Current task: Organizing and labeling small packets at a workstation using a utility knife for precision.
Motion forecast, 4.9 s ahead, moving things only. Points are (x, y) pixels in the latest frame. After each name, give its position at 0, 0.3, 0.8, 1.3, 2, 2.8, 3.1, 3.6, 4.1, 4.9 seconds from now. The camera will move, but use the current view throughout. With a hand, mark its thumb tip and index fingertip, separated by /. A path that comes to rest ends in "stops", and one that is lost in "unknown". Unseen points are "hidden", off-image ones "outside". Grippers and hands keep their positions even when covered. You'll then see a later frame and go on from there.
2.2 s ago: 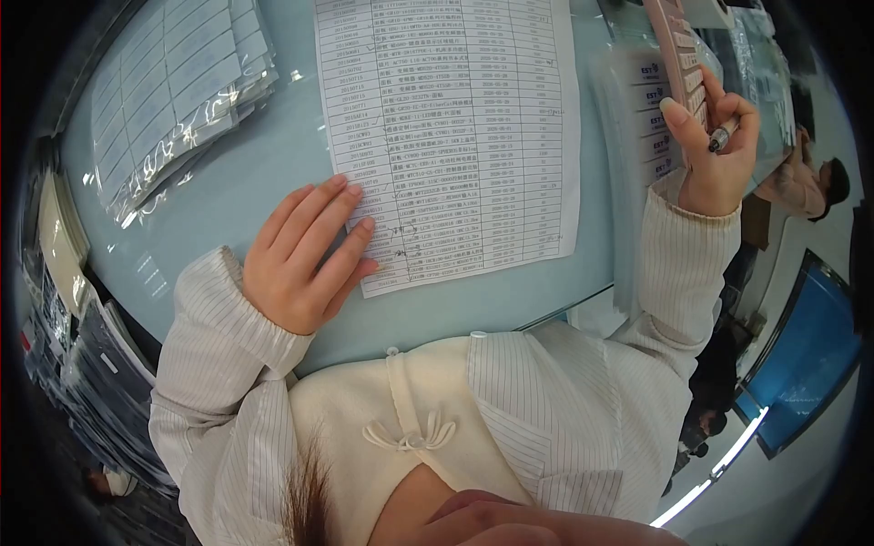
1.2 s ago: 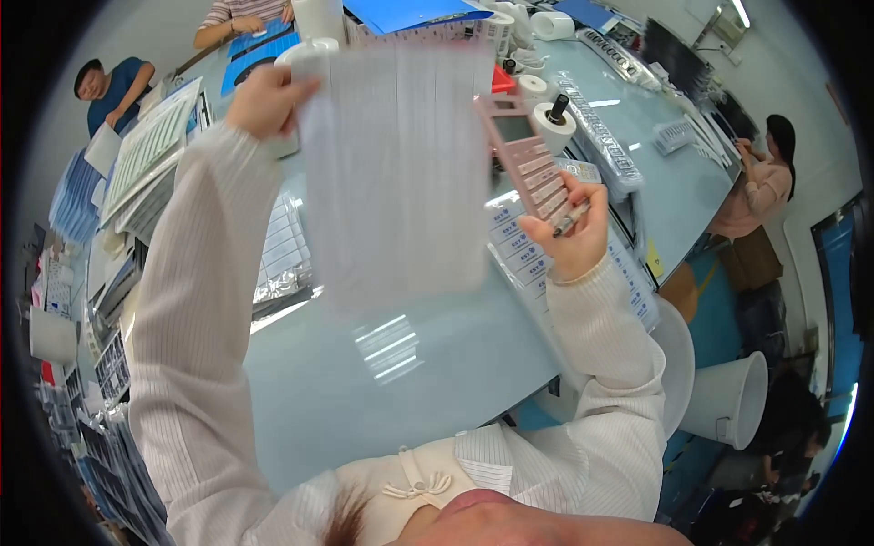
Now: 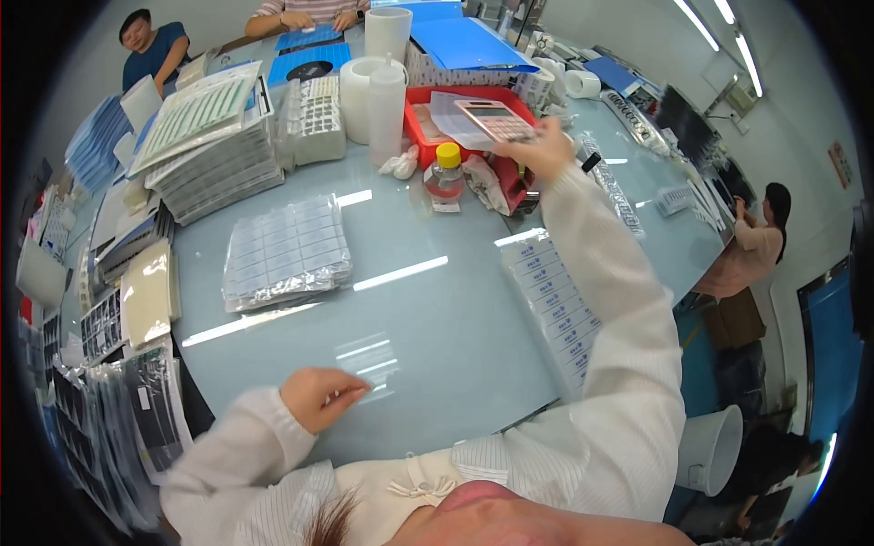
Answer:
pink calculator: (497, 121) (459, 121) (466, 129) stops
pen: (541, 132) (505, 115) (580, 127) (618, 160) hidden hidden hidden hidden hidden hidden
sheet of pale blue labels: (285, 248) (285, 248) (285, 248) (285, 248) (285, 248) (275, 248) (310, 388) (336, 370) (340, 383) (340, 383)
left hand: (363, 399)/(368, 396) (300, 410)/(307, 403) (294, 403)/(301, 400) (290, 398)/(297, 397) (246, 341)/(244, 323) (240, 282)/(235, 281) (360, 439)/(348, 439) (356, 434)/(349, 383) (345, 426)/(346, 395) (335, 420)/(338, 396)
right hand: (498, 151)/(535, 130) (450, 136)/(499, 114) (555, 125)/(569, 126) (596, 153)/(604, 167) (380, 247)/(389, 232) (336, 247)/(363, 222) (392, 240)/(403, 229) (486, 162)/(513, 155) (544, 151)/(532, 141) (535, 153)/(525, 140)

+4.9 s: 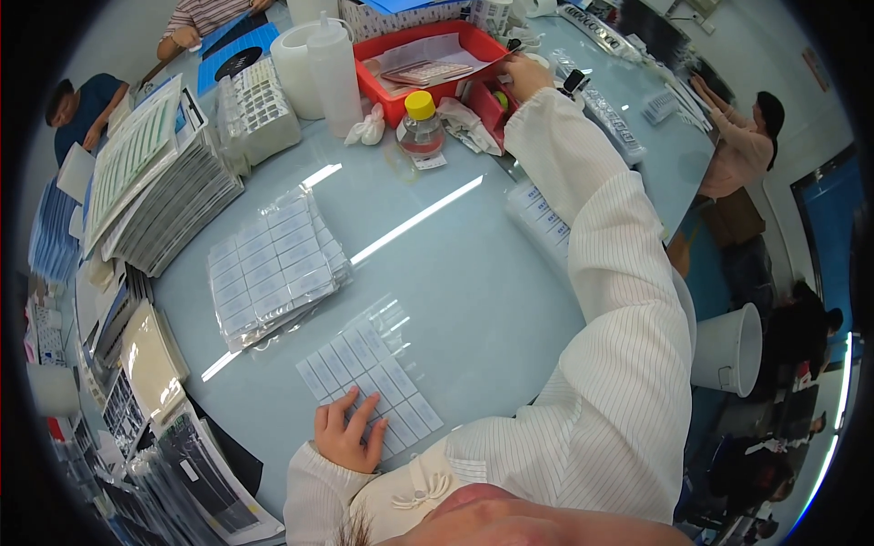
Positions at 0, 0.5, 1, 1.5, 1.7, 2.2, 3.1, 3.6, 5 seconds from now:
sheet of pale blue labels: (370, 385) (370, 385) (370, 385) (370, 385) (370, 385) (370, 385) (370, 398) (368, 405) (368, 405)
white cloth-wrapped scraper: (508, 66) (486, 68) (522, 145) (517, 133) (431, 239) (316, 430) (293, 445) (279, 443) (279, 443)
translucent adhesive film: (150, 358) (150, 358) (150, 358) (150, 358) (150, 358) (150, 358) (150, 358) (150, 354) (373, 395)
left hand: (379, 424)/(374, 400) (379, 422)/(375, 399) (379, 421)/(375, 397) (389, 423)/(371, 391) (381, 427)/(354, 394) (295, 477)/(285, 472) (315, 460)/(286, 439) (178, 389)/(156, 365) (364, 438)/(342, 399)
right hand: (509, 81)/(495, 70) (505, 60)/(499, 53) (543, 136)/(541, 132) (540, 123)/(534, 115) (464, 237)/(454, 220) (307, 415)/(297, 408) (426, 387)/(381, 337) (418, 373)/(398, 334) (402, 386)/(403, 363)

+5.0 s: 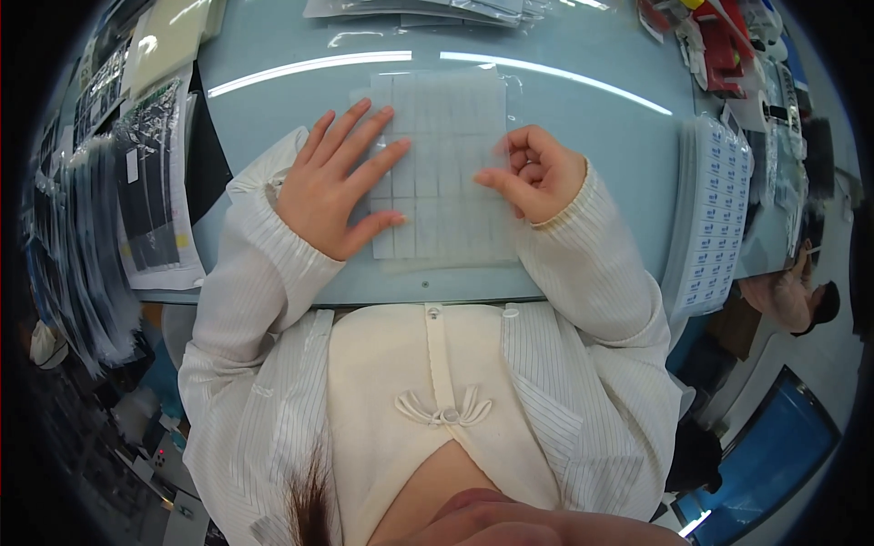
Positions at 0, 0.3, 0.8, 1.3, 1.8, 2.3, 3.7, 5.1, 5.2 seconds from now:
translucent adhesive film: (444, 167) (443, 163) (440, 171) (437, 172) (441, 171) (441, 172) (330, 230) (428, 57) (429, 57)
translucent backing sheet: hidden hidden hidden hidden hidden hidden (328, 231) (372, 108) (373, 108)
left hand: (391, 211)/(408, 145) (386, 200)/(409, 142) (384, 206)/(397, 152) (377, 206)/(396, 149) (380, 205)/(397, 149) (384, 204)/(394, 151) (367, 151)/(390, 98) (339, 104)/(359, 68) (341, 108)/(351, 72)
right hand: (483, 179)/(499, 157) (502, 187)/(518, 170) (503, 186)/(519, 168) (500, 189)/(518, 169) (503, 188)/(519, 169) (504, 188)/(521, 169) (430, 204)/(436, 191) (517, 101)/(515, 85) (518, 106)/(514, 90)

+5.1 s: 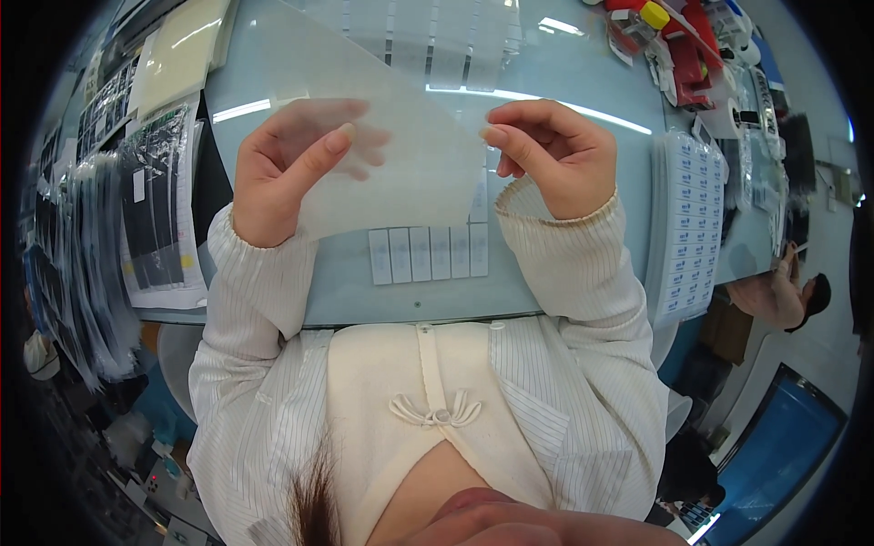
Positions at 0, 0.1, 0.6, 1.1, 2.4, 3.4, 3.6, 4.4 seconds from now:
white cloth-wrapped scraper: (275, 186) (275, 186) (275, 186) (275, 186) (318, 262) (401, 341) stops
translucent adhesive film: (417, 96) (417, 96) (407, 85) (468, 74) (482, 153) (438, 190) stops
translucent backing sheet: (369, 143) (369, 143) (365, 143) (335, 118) (251, 158) stops
left hand: (341, 140)/(357, 107) (342, 142)/(350, 110) (356, 139)/(332, 127) (290, 169)/(277, 170) (353, 318)/(323, 268) (373, 354)/(374, 338) (371, 351)/(368, 341) (370, 364)/(373, 338)
right hand: (494, 134)/(492, 119) (495, 138)/(491, 124) (502, 135)/(504, 129) (561, 95)/(563, 93) (546, 153)/(548, 152) (510, 193)/(514, 188) (513, 198)/(516, 193) unknown

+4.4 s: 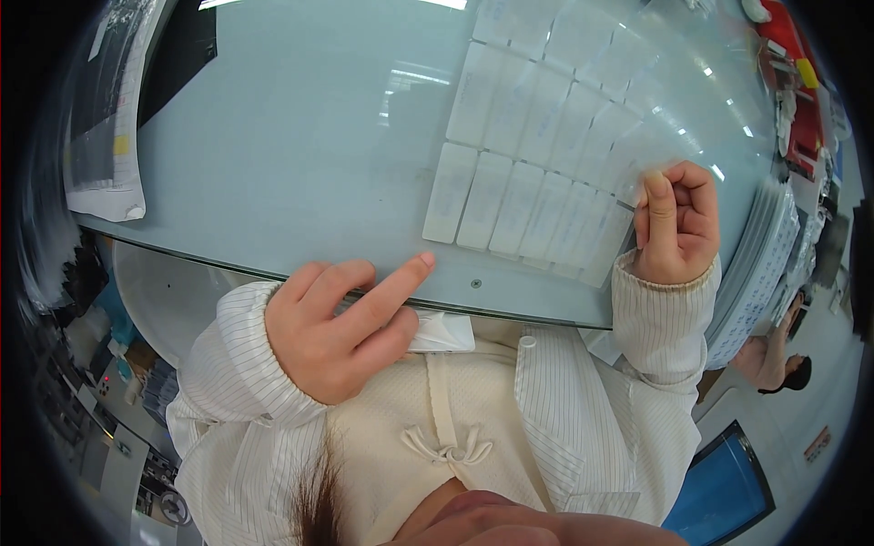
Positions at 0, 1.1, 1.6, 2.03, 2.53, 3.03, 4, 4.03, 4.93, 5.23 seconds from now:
left hand: (371, 345)/(387, 314) (369, 343)/(390, 313) (368, 340)/(389, 312) (363, 338)/(387, 312) (374, 326)/(372, 317) (372, 333)/(365, 313) (356, 333)/(368, 313) stops

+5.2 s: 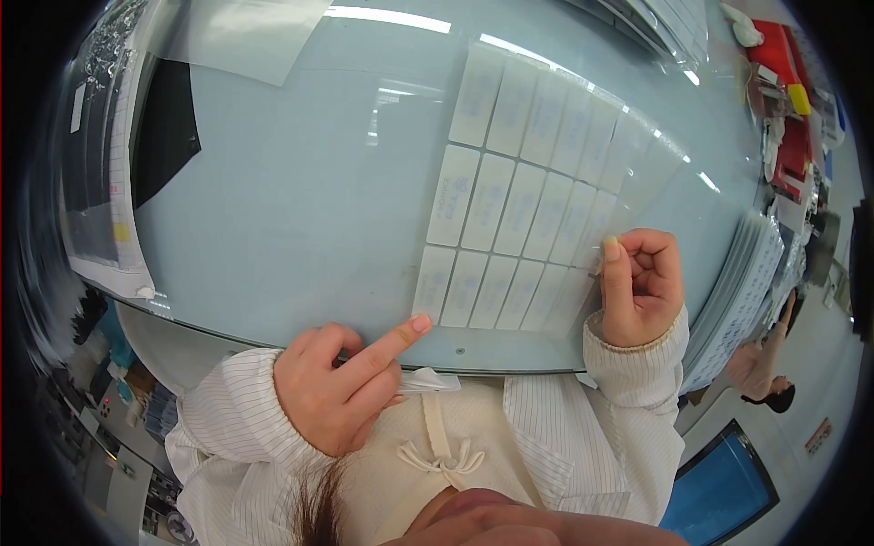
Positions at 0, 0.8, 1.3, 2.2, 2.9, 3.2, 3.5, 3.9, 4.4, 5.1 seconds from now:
white cloth-wrapped scraper: (423, 381) (423, 380) (415, 383) (522, 173) (488, 363) (538, 333) (571, 253) (636, 96) (551, 251) (506, 222)
translucent adhesive film: (538, 207) (537, 208) (531, 206) (524, 204) (516, 197) (523, 195) stops
left hand: (361, 390)/(371, 374) (362, 391)/(371, 374) (353, 395)/(369, 376) (448, 137)/(515, 141) (450, 352)/(505, 337) (498, 325)/(553, 314) (530, 232)/(584, 228) (592, 69)/(632, 85) (495, 225)/(554, 233) (444, 202)/(493, 211)

